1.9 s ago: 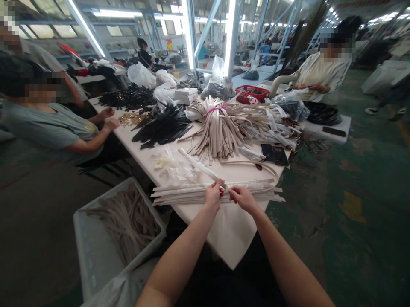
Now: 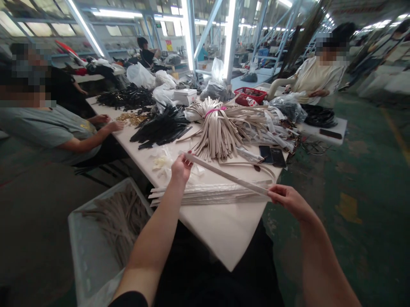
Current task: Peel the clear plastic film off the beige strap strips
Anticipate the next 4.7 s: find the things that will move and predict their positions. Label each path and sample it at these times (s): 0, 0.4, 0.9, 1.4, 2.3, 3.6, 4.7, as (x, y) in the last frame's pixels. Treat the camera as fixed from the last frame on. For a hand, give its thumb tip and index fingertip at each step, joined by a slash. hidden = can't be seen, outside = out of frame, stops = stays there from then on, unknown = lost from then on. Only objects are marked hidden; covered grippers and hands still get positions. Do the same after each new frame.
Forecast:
beige strap strip: (227, 177) (210, 185) (211, 177) stops
beige strap strip: (258, 165) (258, 165) (257, 165) (267, 234) (240, 240) (238, 236) (237, 228)
clear plastic sleeve: (225, 176) (210, 185) (211, 177) stops
clear plastic sleeve: hidden (199, 164) (199, 164) (197, 164) (197, 173) (202, 172) (203, 175)
left hand: (184, 154)/(185, 152) (159, 182)/(161, 181) (207, 192)/(206, 180) (205, 174)/(201, 170) (211, 187)/(214, 186) (212, 182)/(216, 179) (215, 189)/(215, 193)
right hand: (268, 194)/(267, 196) (264, 184)/(265, 185) (246, 188)/(245, 188) (275, 146)/(277, 148) (229, 186)/(229, 185) (219, 195)/(221, 198) (222, 190)/(220, 196)

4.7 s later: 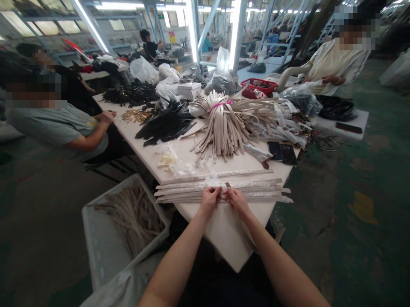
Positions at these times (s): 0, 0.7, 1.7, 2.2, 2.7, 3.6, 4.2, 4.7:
beige strap strip: (245, 232) (248, 234) (252, 224) (249, 214) (249, 209) (241, 204) (236, 191) (231, 188)
clear plastic sleeve: (209, 173) (208, 177) (203, 169) (204, 165) (197, 167) (200, 164) stops
left hand: (222, 188)/(221, 192) (219, 184)/(219, 189) (220, 181)/(219, 188) (221, 181)/(221, 187) (219, 179)/(219, 185) (231, 182)/(231, 190) (235, 185)/(236, 193) (233, 182)/(234, 187)
right hand: (229, 189)/(226, 195) (226, 195)/(222, 201) (224, 195)/(223, 202) (224, 189)/(223, 196) (225, 193)/(225, 199) (232, 192)/(230, 199) (237, 194)/(235, 200) (240, 195)/(237, 201)

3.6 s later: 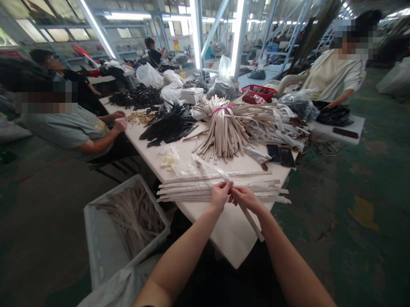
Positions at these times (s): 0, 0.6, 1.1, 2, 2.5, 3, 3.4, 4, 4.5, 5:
beige strap strip: (240, 202) (235, 190) (230, 187) (225, 185) (220, 181) (222, 180) (228, 177) (216, 178) stops
clear plastic sleeve: (202, 163) (203, 164) (202, 165) (201, 166) (203, 168) (211, 171) (227, 176) (216, 178) stops
left hand: (231, 180)/(230, 188) (235, 183)/(235, 191) (232, 181)/(234, 186) (226, 182)/(230, 189) (229, 186)/(231, 195) (230, 185)/(233, 192) (189, 158)/(190, 156) (185, 190)/(184, 197) (223, 194)/(222, 200) (223, 193)/(222, 199)
right hand: (231, 190)/(229, 197) (236, 191)/(234, 198) (239, 193)/(236, 199) (237, 194)/(236, 200) (236, 192)/(236, 199) (238, 189)/(240, 195) (266, 196)/(266, 199) (252, 174)/(249, 172) (208, 167)/(209, 165) (211, 167)/(212, 167)

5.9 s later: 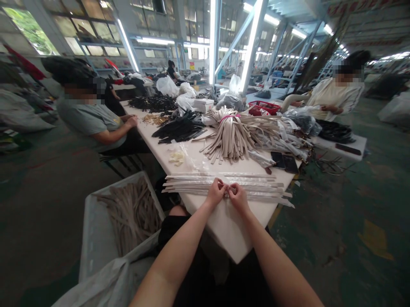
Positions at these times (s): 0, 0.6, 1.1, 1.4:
clear plastic sleeve: (217, 172) (222, 173) (213, 158) (212, 161)
left hand: (227, 185)/(225, 183) (221, 155)/(223, 154) (208, 133)/(206, 133) unknown
right hand: (229, 188)/(229, 188) (230, 193)/(228, 192) (228, 191)/(224, 189) (229, 187)/(225, 181)

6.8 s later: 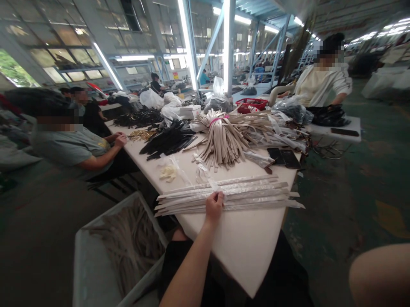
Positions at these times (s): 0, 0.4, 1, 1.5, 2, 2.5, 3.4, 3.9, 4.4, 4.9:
beige strap strip: hidden hidden hidden (227, 153) (228, 177) (231, 178) (233, 181) (232, 180) (236, 182) (255, 197)
left hand: (222, 193)/(224, 200) (223, 193)/(225, 200) (223, 193)/(223, 196) (218, 191)/(217, 190) (218, 193)/(219, 195) (220, 194)/(221, 198) (224, 195)/(223, 200) (227, 197)/(226, 199) (226, 198)/(227, 204) (229, 199)/(230, 203)

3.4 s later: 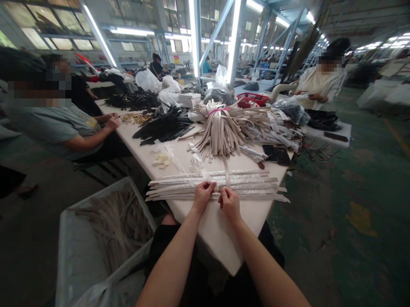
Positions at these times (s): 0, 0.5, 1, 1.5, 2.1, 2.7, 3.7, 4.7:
beige strap strip: (227, 171) (226, 170) (229, 172) (247, 186) (267, 221) (263, 234) (256, 224) (236, 193)
clear plastic sleeve: (203, 169) (204, 170) (199, 168) (198, 168) (210, 174) (206, 172) (218, 175) (214, 171)
left hand: (216, 184)/(215, 188) (219, 185)/(218, 188) (218, 186)/(219, 192) (221, 187)/(222, 191) (235, 202)/(234, 210) (240, 206)/(239, 212) (255, 216)/(252, 222) (223, 181)/(230, 185)
right hand: (223, 189)/(219, 196) (225, 189)/(220, 195) (226, 192)/(228, 199) (240, 199)/(245, 206) (238, 211)/(238, 222) (246, 222)/(246, 231) (257, 232)/(257, 242) (242, 202)/(240, 207)

